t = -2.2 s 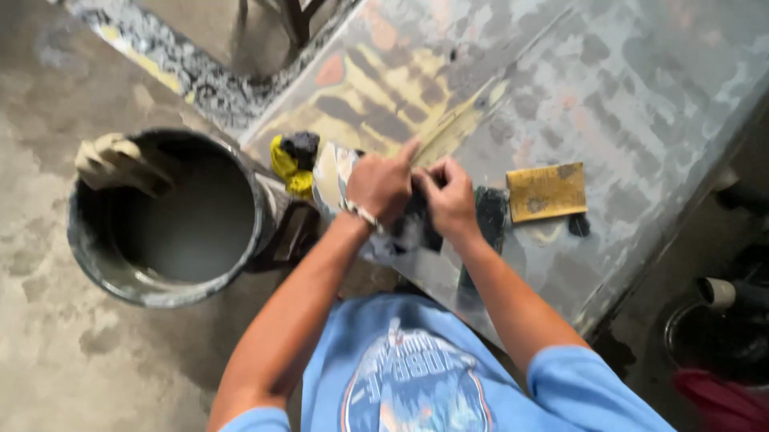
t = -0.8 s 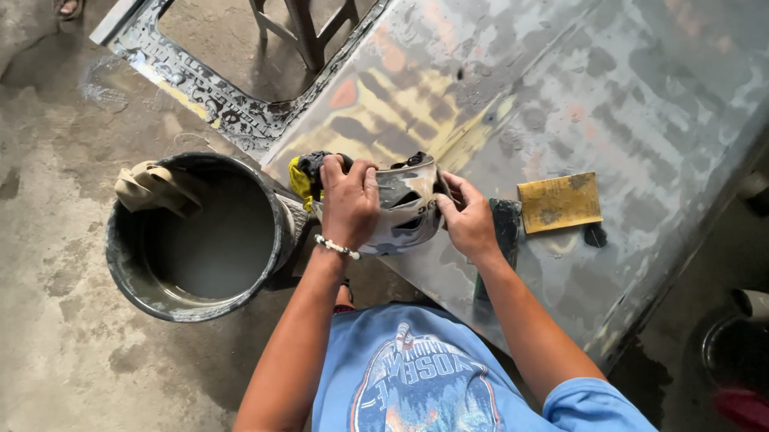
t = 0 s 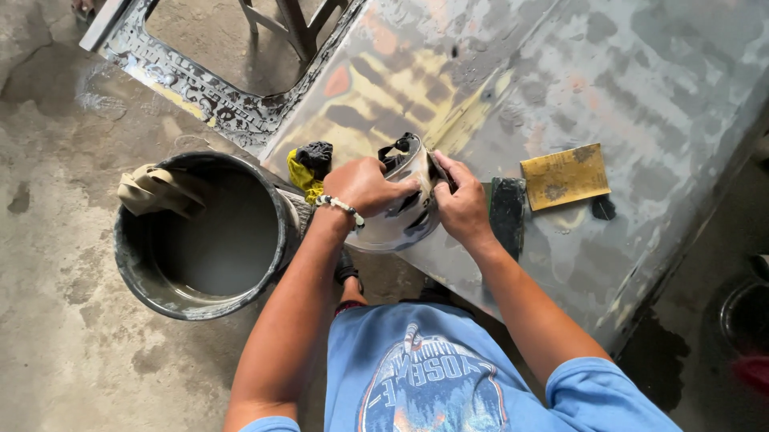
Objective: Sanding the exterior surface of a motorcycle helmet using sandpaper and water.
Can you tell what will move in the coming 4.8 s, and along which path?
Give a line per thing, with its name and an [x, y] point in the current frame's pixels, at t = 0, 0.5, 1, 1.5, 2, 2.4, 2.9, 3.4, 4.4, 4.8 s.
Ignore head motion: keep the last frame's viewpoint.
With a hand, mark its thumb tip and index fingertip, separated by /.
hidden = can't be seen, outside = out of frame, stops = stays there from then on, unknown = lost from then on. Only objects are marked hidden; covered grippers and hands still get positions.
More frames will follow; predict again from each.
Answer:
white vented helmet: [390, 202] [396, 186] [385, 178] [392, 181] [394, 186] [401, 190] [394, 186] [392, 184] stops
dark sandpaper sheet: [441, 174] [419, 155] [418, 179] [416, 178] [417, 182] [425, 191] [421, 188] hidden hidden hidden
long green sanding block: [506, 228] [506, 228] [506, 228] [490, 230] [482, 221] [499, 230] [436, 194] [436, 203] [451, 191] [453, 202]
left hand: [416, 189]/[380, 192] [401, 154]/[387, 180] [403, 157]/[405, 181] [394, 158]/[390, 172] [389, 162]/[386, 184] [395, 163]/[390, 181] [403, 163]/[398, 184] [382, 158]/[403, 176] [406, 167]/[405, 184] [407, 153]/[403, 170]
right hand: [440, 182]/[436, 153] [427, 184]/[422, 157] [422, 166]/[424, 143] [485, 205]/[506, 192] [485, 221]/[518, 198] [480, 221]/[518, 214] [440, 198]/[450, 139] [400, 200]/[414, 151] [425, 159]/[457, 113] [436, 161]/[465, 120]

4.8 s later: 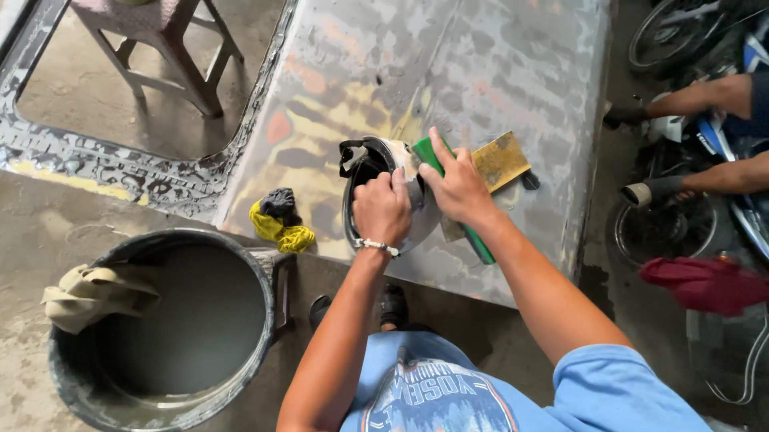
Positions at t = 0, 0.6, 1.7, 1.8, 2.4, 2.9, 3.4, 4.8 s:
long green sanding block: [454, 199] [454, 205] [448, 221] [445, 214] [453, 209] [453, 215] stops
left hand: [400, 170]/[395, 187] [399, 159]/[392, 180] [403, 165]/[402, 185] [398, 162]/[402, 181] [409, 174]/[406, 193] [408, 176]/[407, 192] [410, 181]/[408, 199] [400, 181]/[402, 192]
right hand: [425, 170]/[437, 130] [416, 174]/[436, 132] [427, 176]/[454, 145] [413, 195]/[433, 154] [428, 170]/[455, 140] [431, 173]/[455, 143] [434, 173]/[460, 146] [412, 200]/[433, 161]

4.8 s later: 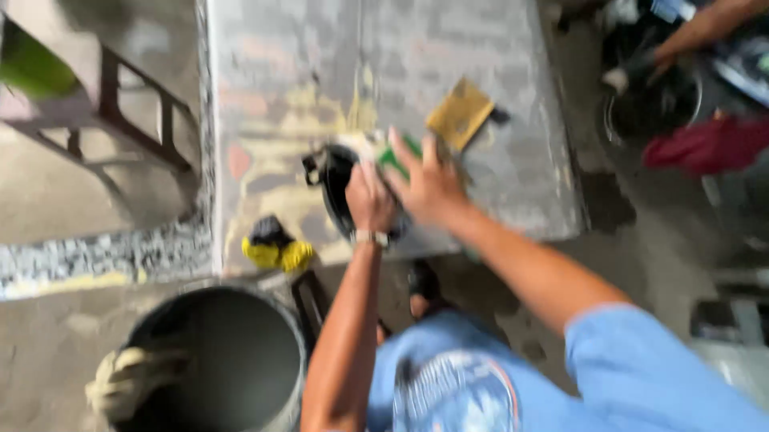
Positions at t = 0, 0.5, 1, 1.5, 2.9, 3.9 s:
white vented helmet: [363, 190] [360, 195] [352, 213] [369, 218] [348, 240] [345, 239]
long green sanding block: [427, 192] [418, 179] [414, 203] [438, 213] [421, 247] [419, 244]
left hand: [367, 173]/[374, 182] [346, 186]/[353, 205] [347, 213]/[324, 200] [369, 211]/[351, 220] [378, 277]/[355, 247] [376, 278]/[343, 237]
right hand: [384, 187]/[389, 142] [378, 144]/[388, 115] [371, 175]/[373, 127] [396, 190]/[392, 146] [381, 225]/[381, 176] [381, 225]/[381, 177]

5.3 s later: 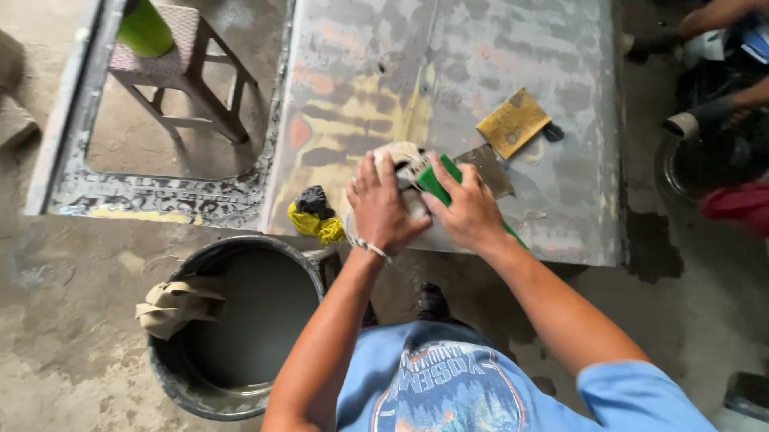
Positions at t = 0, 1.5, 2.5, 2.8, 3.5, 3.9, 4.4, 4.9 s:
long green sanding block: [469, 206] [477, 198] [469, 209] [470, 191] [466, 194] [466, 195] [469, 209] [470, 202]
left hand: [429, 220]/[387, 153] [422, 210]/[403, 152] [422, 200]/[399, 152] [415, 209]/[401, 153] stops
right hand: [425, 202]/[434, 155] [418, 199]/[420, 155] [425, 190]/[429, 149] [429, 179]/[436, 140] [430, 175]/[436, 135] [428, 173]/[435, 136] [428, 182]/[431, 145] [417, 193]/[417, 149]

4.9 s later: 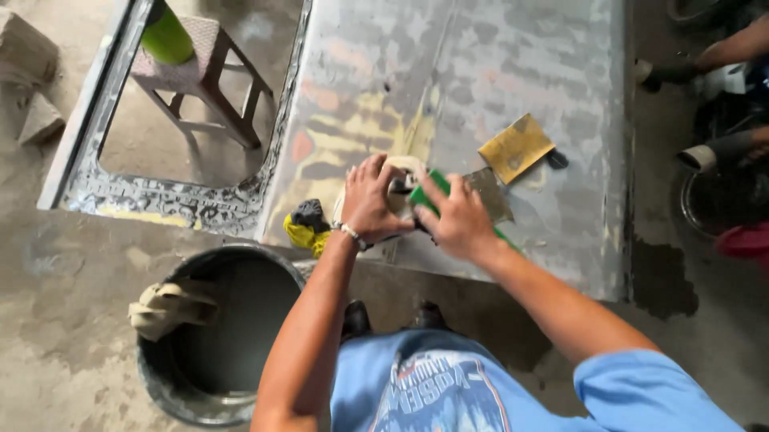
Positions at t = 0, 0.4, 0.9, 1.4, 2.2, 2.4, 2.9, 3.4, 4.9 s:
white vented helmet: [384, 202] [388, 200] [383, 211] [395, 213] [395, 231] [393, 229] [390, 236] stops
long green sanding block: [465, 218] [455, 221] [448, 229] [458, 227] [469, 228] [470, 226] [467, 235] [470, 251] [473, 241]
left hand: [409, 222]/[397, 168] [418, 220]/[390, 176] [398, 197]/[374, 195] [396, 210]/[391, 184] [439, 254]/[395, 191] [438, 253]/[395, 190] [440, 261]/[406, 198] [439, 256]/[402, 194] [432, 262]/[402, 206]
right hand: [412, 207]/[414, 164] [426, 180]/[436, 148] [417, 192]/[425, 156] [430, 190]/[440, 154] [429, 201]/[438, 169] [427, 201]/[437, 169] [433, 201]/[442, 170] [428, 213]/[431, 175] [421, 228]/[418, 189]

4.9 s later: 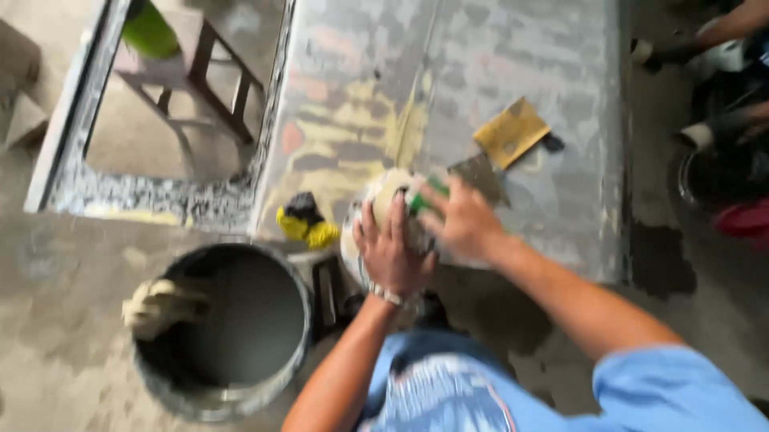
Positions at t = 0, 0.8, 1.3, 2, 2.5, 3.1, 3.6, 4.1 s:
white vented helmet: [388, 226] [383, 237] [389, 224] [386, 206] [397, 206] [390, 211] [390, 214] [401, 212]
long green sanding block: [469, 226] [465, 229] [476, 218] [465, 196] [473, 220] [472, 228] [474, 235] [482, 235]
left hand: [427, 247]/[395, 190] [429, 258]/[398, 201] [427, 252]/[392, 195] [428, 251]/[394, 196] [429, 253]/[404, 192] [426, 239]/[400, 194] [416, 243]/[405, 218] [370, 237]/[340, 204]
right hand: [415, 213]/[411, 173] [427, 196]/[429, 158] [420, 213]/[415, 170] [418, 213]/[410, 172] [443, 180]/[448, 149] [437, 193]/[442, 156] [442, 200]/[445, 164] [456, 195]/[456, 166]

